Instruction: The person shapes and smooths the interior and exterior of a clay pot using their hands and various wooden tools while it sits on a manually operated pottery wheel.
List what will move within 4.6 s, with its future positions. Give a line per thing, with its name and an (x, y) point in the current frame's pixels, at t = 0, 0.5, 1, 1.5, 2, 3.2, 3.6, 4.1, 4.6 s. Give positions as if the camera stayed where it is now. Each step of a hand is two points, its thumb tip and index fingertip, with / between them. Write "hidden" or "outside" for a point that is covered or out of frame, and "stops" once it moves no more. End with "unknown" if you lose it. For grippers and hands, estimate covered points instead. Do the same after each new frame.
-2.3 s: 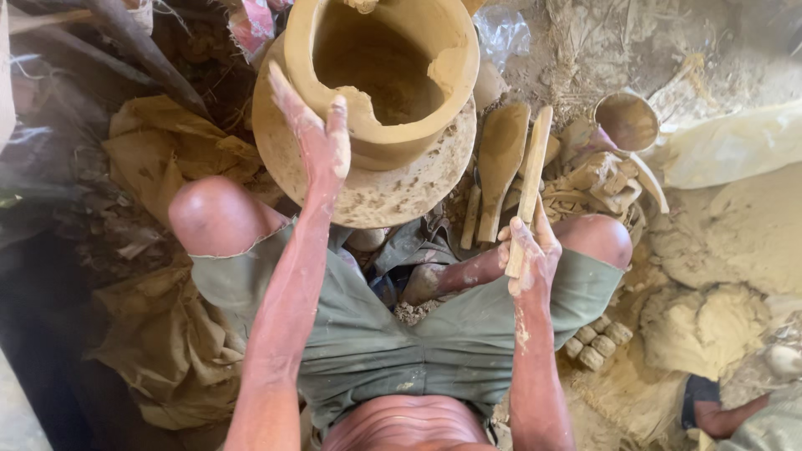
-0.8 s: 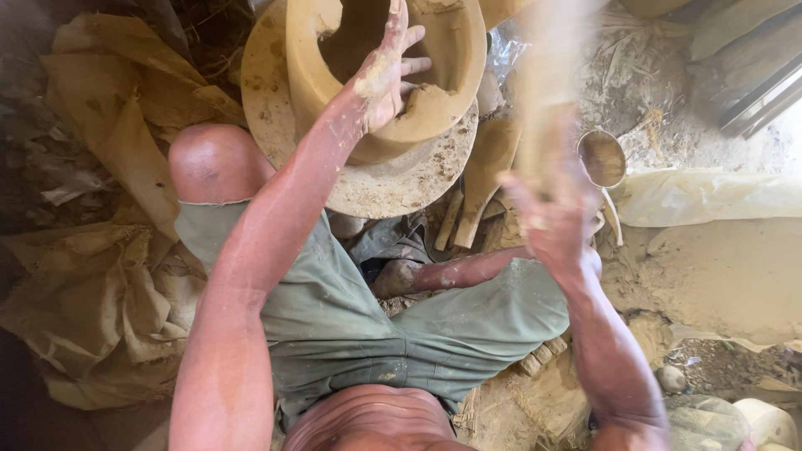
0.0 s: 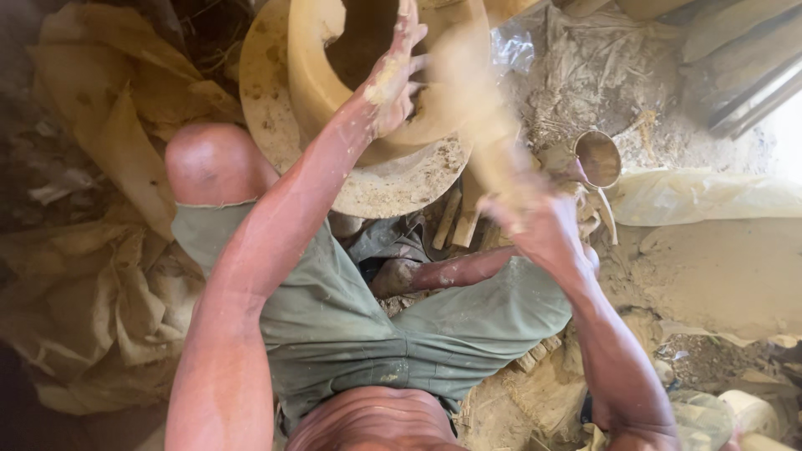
clay pot: (386, 56) (387, 58) (384, 67) (395, 66) (393, 65) (361, 53) (350, 49) (358, 59) (394, 65)
round pottery wheel: (357, 103) (357, 103) (357, 103) (368, 103) (361, 104) (341, 99) stops
flat narrow wooden paddle: (482, 115) (489, 126) (463, 155) (483, 111) (471, 130) (458, 180) (428, 185) stops
left hand: (399, 12)/(423, 25) (396, 18)/(419, 25) (397, 24)/(399, 13) outside outside/(289, 2) outside outside outside (420, 140)/(399, 92)
right hand: (484, 205)/(500, 189) (488, 204)/(511, 170) (485, 230)/(499, 176) (487, 196)/(510, 143) (480, 197)/(499, 150) (459, 189)/(451, 189) (434, 200)/(444, 193) (435, 202)/(448, 192) (426, 204)/(429, 201)

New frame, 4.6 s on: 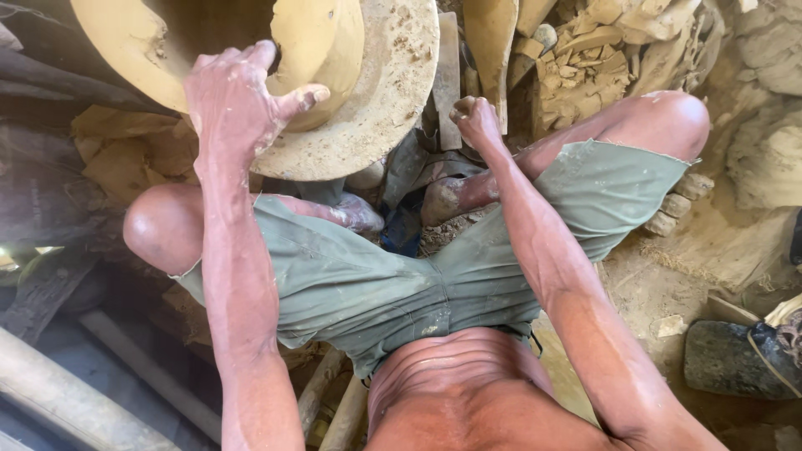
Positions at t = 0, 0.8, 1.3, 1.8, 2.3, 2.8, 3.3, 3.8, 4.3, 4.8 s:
clay pot: (226, 38) (240, 31) (241, 34) (227, 37) (186, 25) (198, 44) (215, 41) (202, 29) (203, 24) (205, 41)
rounded paddle with blue patches: (529, 55) (529, 55) (529, 55) (529, 55) (519, 76) (468, 65) (378, 54) (357, 51) (367, 39) (347, 26)
left hand: (324, 95)/(266, 57) (324, 88)/(278, 55) (325, 86)/(283, 71) (329, 88)/(277, 66) (313, 111)/(267, 84) (316, 103)/(269, 99) (306, 72)/(278, 100) (317, 74)/(274, 106) (316, 61)/(273, 93) (303, 76)/(275, 94)
right hand: (451, 112)/(457, 103) (438, 120)/(438, 115) (454, 101)/(463, 86) (509, 87)/(518, 100) (512, 95)/(520, 91) (465, 59)/(463, 46) (359, 94)/(373, 93) (342, 102)/(338, 89) (354, 77)/(372, 77) (345, 102)/(349, 83)

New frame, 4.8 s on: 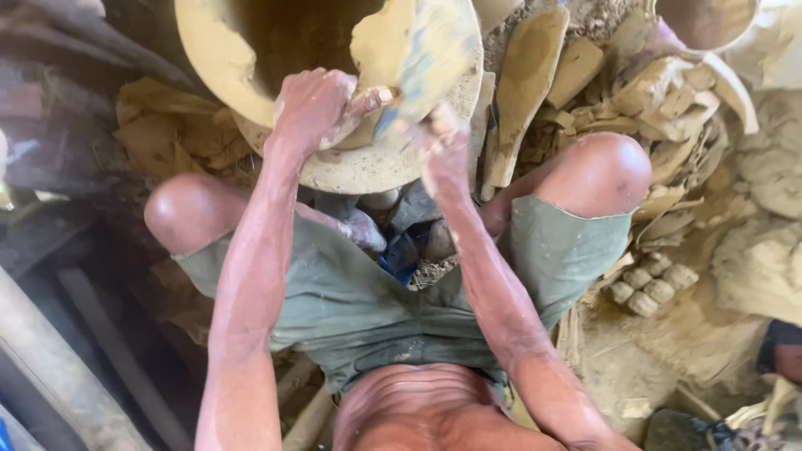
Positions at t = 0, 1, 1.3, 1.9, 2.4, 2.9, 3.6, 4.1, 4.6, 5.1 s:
clay pot: (301, 50) (300, 59) (303, 58) (304, 54) (292, 52) (295, 51) (287, 60) (288, 61) (292, 61) (294, 66)
rounded paddle with blue patches: (426, 69) (412, 102) (438, 50) (429, 67) (414, 86) (415, 89) (420, 88) (421, 98) (427, 100) (484, 60)
left hand: (376, 100)/(343, 108) (387, 114)/(338, 134) (380, 92)/(353, 103) (364, 93)/(350, 103) (383, 94)/(348, 118) (383, 101)/(336, 130) (395, 101)/(360, 108) (396, 123)/(352, 139) (396, 125)/(357, 125) (387, 98)/(356, 98)
right hand: (404, 131)/(410, 116) (386, 142)/(389, 143) (403, 130)/(420, 104) (394, 127)/(399, 116) (385, 119)/(388, 112) (388, 122)/(389, 111) (387, 130)/(395, 128) (394, 141)/(394, 130) (418, 136)/(413, 126) (439, 104)/(443, 94)

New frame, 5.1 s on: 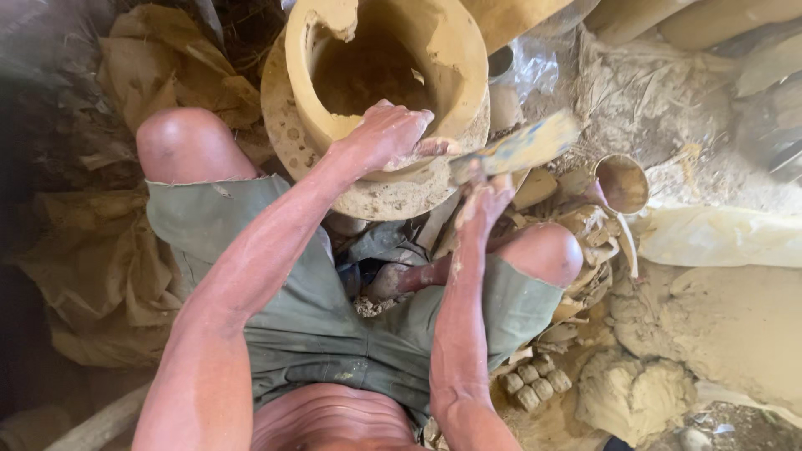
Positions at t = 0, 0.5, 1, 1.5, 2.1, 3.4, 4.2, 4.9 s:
clay pot: (386, 73) (394, 72) (393, 75) (393, 78) (387, 76) (396, 79) (396, 77) (406, 79)
rounded paddle with blue patches: (520, 147) (531, 123) (486, 141) (459, 158) (441, 160) (454, 154) (460, 157) (481, 154)
left hand: (449, 136)/(417, 124) (457, 156)/(409, 153) (450, 149)/(403, 157) (449, 149)/(404, 149) (438, 152)/(408, 143) (445, 159)/(435, 114) (449, 154)/(437, 100) (466, 153)/(442, 84)
right hand: (471, 161)/(476, 155) (466, 166)/(474, 158) (434, 171)/(438, 163) (425, 173)/(425, 173) (406, 180)/(405, 175) (418, 175)/(415, 174) (418, 181)/(414, 179) (432, 170)/(431, 168)

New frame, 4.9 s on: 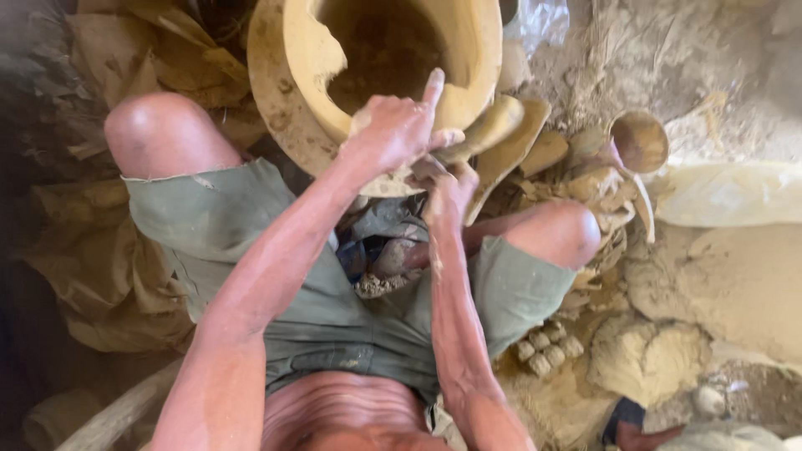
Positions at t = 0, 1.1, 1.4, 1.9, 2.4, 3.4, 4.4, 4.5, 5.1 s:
clay pot: (392, 56) (391, 68) (389, 72) (401, 76) (409, 66) stops
round pottery wheel: (370, 81) (365, 91) (360, 95) (368, 95) (376, 84) (364, 89) (372, 88) stops
rounded paddle with blue patches: (480, 132) (462, 141) (499, 124) (464, 149) (465, 144) (510, 130) (468, 145) stops
left hand: (463, 133)/(433, 58) (437, 141)/(402, 143) (427, 136)/(410, 146) (458, 154)/(418, 157) (448, 148)/(401, 146) (469, 141)/(426, 147) (463, 145)/(418, 142) (469, 139)/(421, 144) (458, 135)/(421, 134)
right hand: (429, 153)/(428, 150) (435, 168)/(430, 156) (446, 158)/(452, 149) (419, 174)/(419, 173) (432, 167)/(423, 170) (449, 165)/(448, 162) (428, 162)/(430, 161) (414, 163)/(416, 162) (423, 163)/(422, 158)

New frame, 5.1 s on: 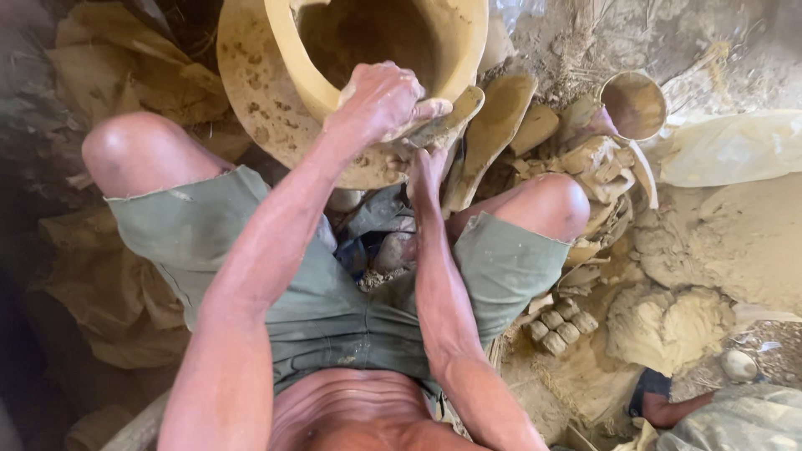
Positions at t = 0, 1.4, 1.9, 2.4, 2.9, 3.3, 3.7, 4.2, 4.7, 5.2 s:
clay pot: (376, 44) (381, 32) (368, 34) (373, 32) (370, 31) (371, 32) (376, 13) (371, 17) (371, 36) (366, 33)
rounded paddle with blue patches: (450, 119) (455, 102) (532, 85) (518, 68) (449, 101) (496, 101) (477, 90) (439, 100) (483, 98) (506, 49)
left hand: (440, 108)/(403, 111) (429, 91)/(411, 66) (417, 49)/(417, 50) (433, 80)/(414, 60) (441, 96)/(418, 52) (435, 99)/(409, 6) (447, 93)/(407, 21) (426, 75)/(392, 97) (396, 82)/(385, 90) (402, 90)/(389, 101)
right hand: (410, 142)/(409, 136) (415, 126)/(414, 124) (471, 107)/(468, 104) (453, 113)/(460, 108) (406, 134)/(406, 138) (441, 118)/(440, 114) (417, 116)/(418, 116) (402, 128)/(395, 118) (432, 125)/(434, 122) (433, 118)/(435, 109)

